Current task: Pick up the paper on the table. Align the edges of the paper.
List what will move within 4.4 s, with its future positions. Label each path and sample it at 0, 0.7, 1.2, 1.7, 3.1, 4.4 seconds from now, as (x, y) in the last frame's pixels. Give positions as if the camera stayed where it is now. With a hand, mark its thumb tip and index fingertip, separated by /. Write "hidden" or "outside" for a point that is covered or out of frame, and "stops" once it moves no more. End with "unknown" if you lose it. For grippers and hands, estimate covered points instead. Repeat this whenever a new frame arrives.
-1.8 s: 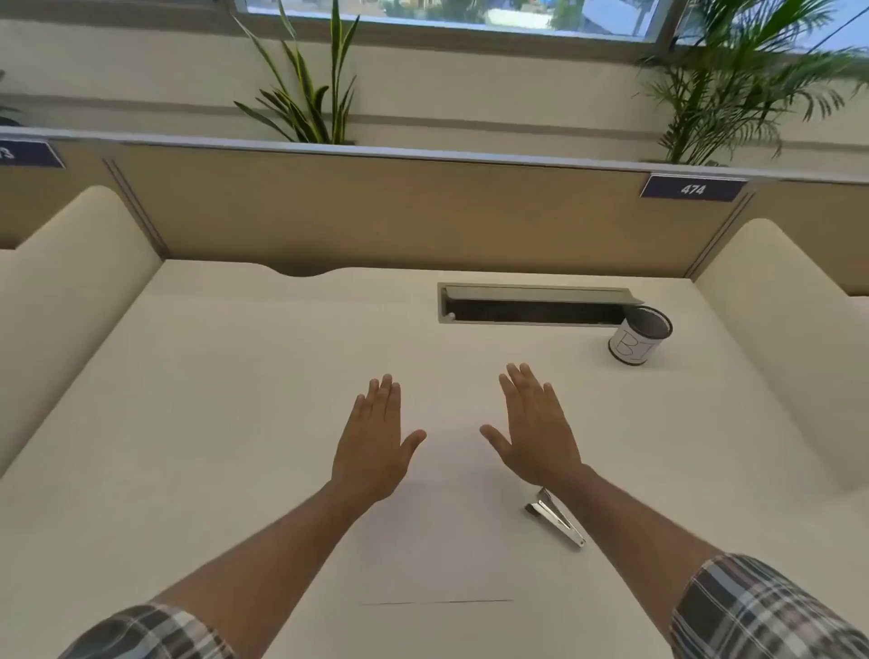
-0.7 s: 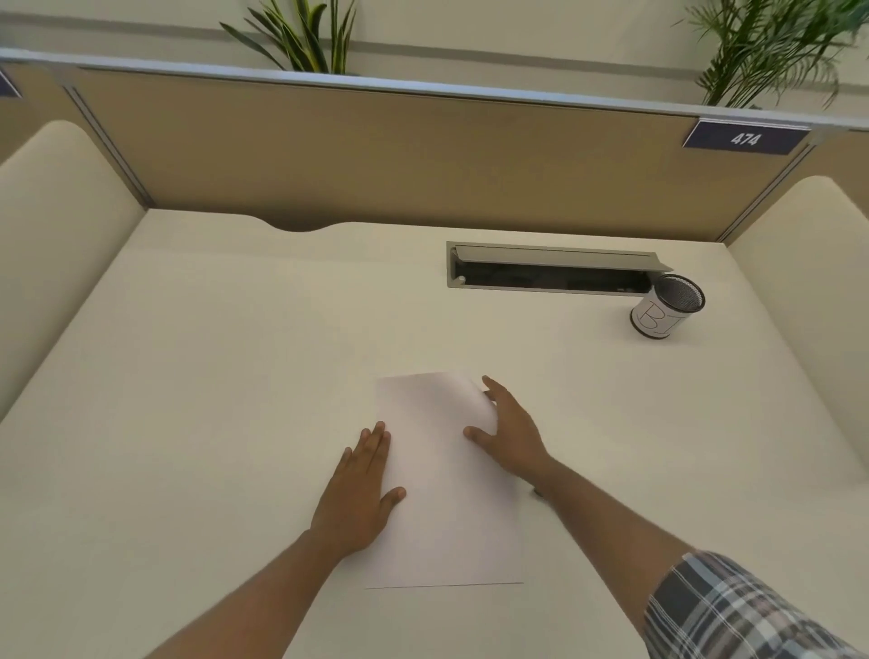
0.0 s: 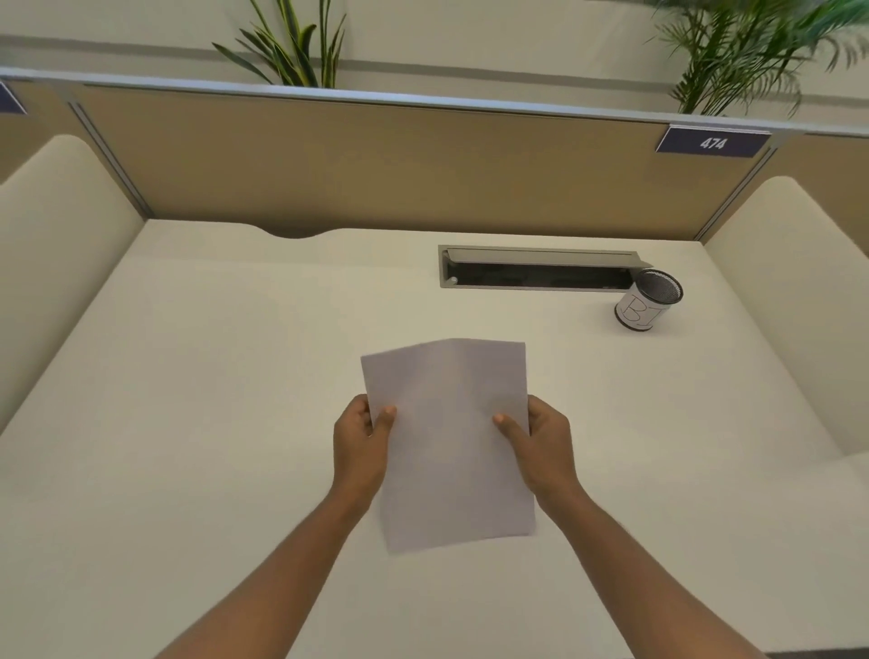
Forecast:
stack of white paper sheets: (451, 442) (461, 424) (447, 425) (448, 408) (448, 392) (452, 413)
left hand: (390, 406)/(391, 402) (392, 413)/(397, 413) (428, 389)/(435, 384) (359, 404)/(346, 389) (404, 388)/(377, 366) (400, 434)/(396, 411)
right hand: (499, 418)/(496, 405) (518, 415)/(540, 394) (519, 400)/(514, 396) (531, 414)/(535, 404) (510, 399)/(506, 393) (499, 438)/(499, 445)

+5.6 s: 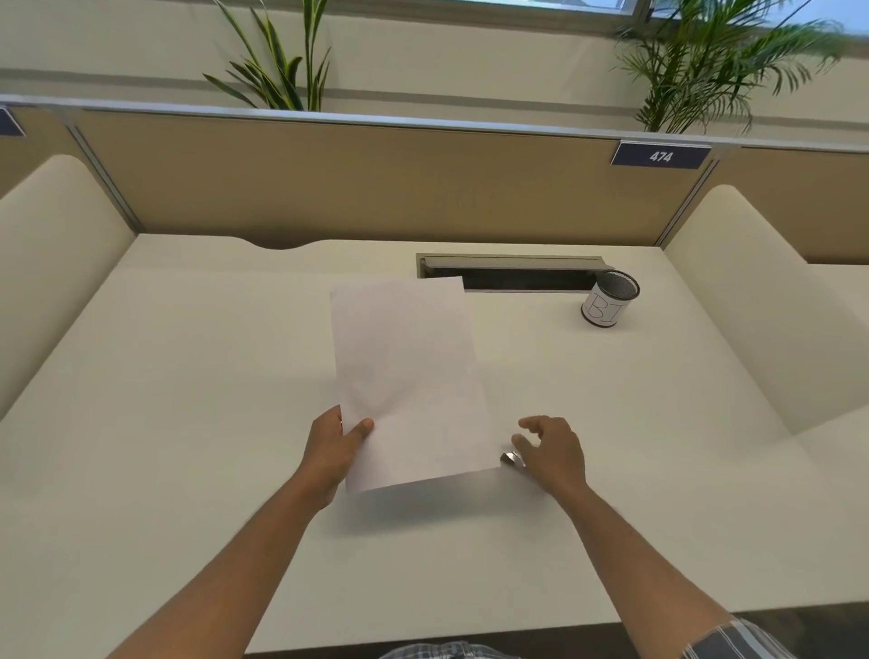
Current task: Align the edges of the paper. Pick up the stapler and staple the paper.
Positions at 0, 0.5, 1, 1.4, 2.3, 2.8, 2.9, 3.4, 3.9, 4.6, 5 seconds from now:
stack of white paper sheets: (410, 380) (407, 386) (385, 373) (384, 373) (383, 364) stops
small silver stapler: (513, 459) (520, 454) (485, 453) (479, 457) (467, 444) (468, 445) (469, 445) (468, 446) (471, 448) (482, 447) (520, 466)
left hand: (369, 420)/(371, 409) (366, 425)/(367, 415) (349, 416)/(350, 405) (348, 416)/(350, 405) (346, 409)/(348, 399) stops
right hand: (517, 437)/(521, 426) (516, 469)/(520, 450) (482, 469)/(480, 447) (481, 467)/(473, 448) (471, 450)/(464, 450) (470, 448)/(463, 444) (471, 449)/(464, 444) (466, 449)/(464, 442) (469, 449)/(465, 447) (478, 450)/(479, 438) (504, 472)/(517, 456)

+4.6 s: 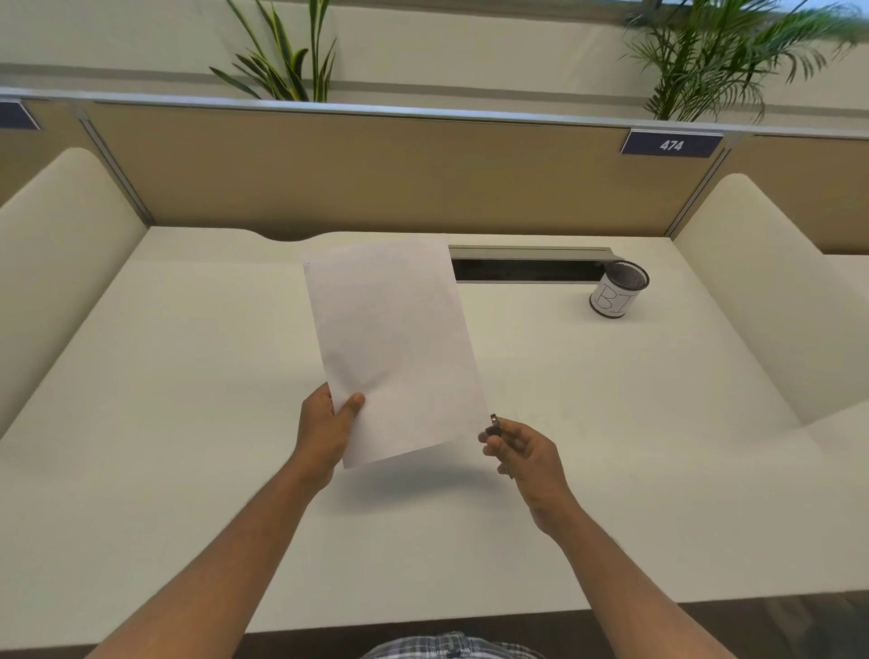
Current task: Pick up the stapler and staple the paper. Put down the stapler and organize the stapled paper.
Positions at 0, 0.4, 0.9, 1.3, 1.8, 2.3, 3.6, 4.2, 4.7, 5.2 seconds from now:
stack of white paper sheets: (395, 351) (394, 352) (397, 355) (406, 371) (425, 408) (429, 415) (433, 383) (427, 407) (439, 420) (438, 407)
small silver stapler: (494, 431) (530, 453) (526, 451) hidden hidden hidden hidden (527, 461) stops
left hand: (359, 394)/(360, 382) (359, 394)/(361, 383) (362, 398)/(364, 388) (368, 409)/(371, 401) (367, 359)/(364, 352) (438, 361)/(440, 371) (445, 349)/(429, 332) (422, 327)/(416, 318) (415, 335)/(423, 327) (378, 326)/(388, 322)
right hand: (488, 438)/(489, 426) (513, 460)/(526, 445) (511, 456)/(528, 432) (495, 423)/(486, 410) (472, 394)/(470, 397) (463, 376)/(458, 374) (465, 342)/(454, 342) (427, 327)/(439, 304) (451, 331)/(453, 325) (510, 360)/(512, 344)

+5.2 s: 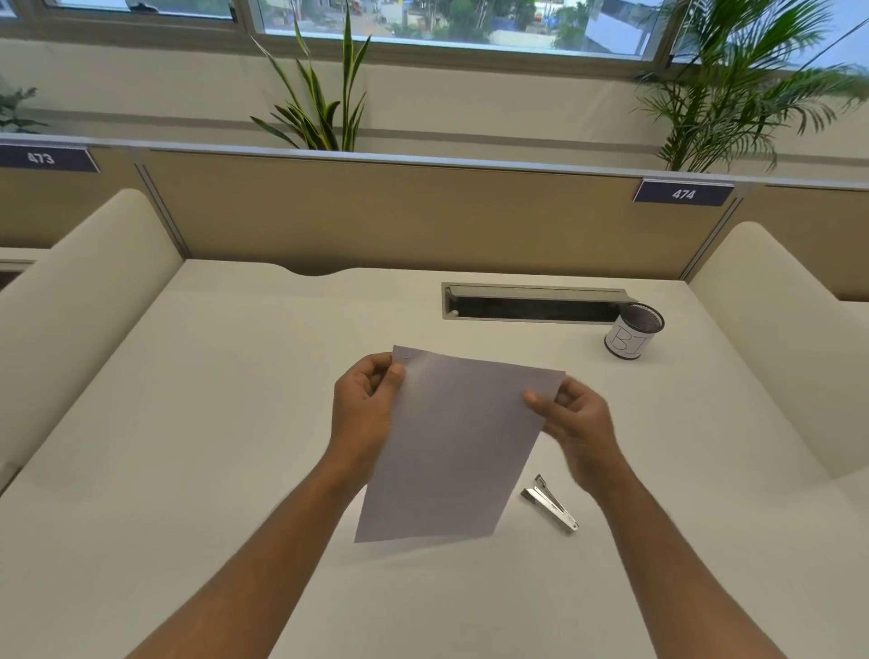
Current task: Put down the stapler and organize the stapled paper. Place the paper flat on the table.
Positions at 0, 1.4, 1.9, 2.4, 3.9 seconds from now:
stack of white paper sheets: (452, 444) (436, 397) (402, 360) (381, 318) (379, 309)
left hand: (397, 362)/(407, 359) (367, 406)/(373, 404) (344, 360)/(341, 360) (335, 319)/(335, 322) (338, 307)/(337, 311)
right hand: (524, 400)/(527, 383) (490, 410)/(489, 401) (459, 369)/(452, 367) (425, 323)/(429, 320) (423, 310)/(425, 310)

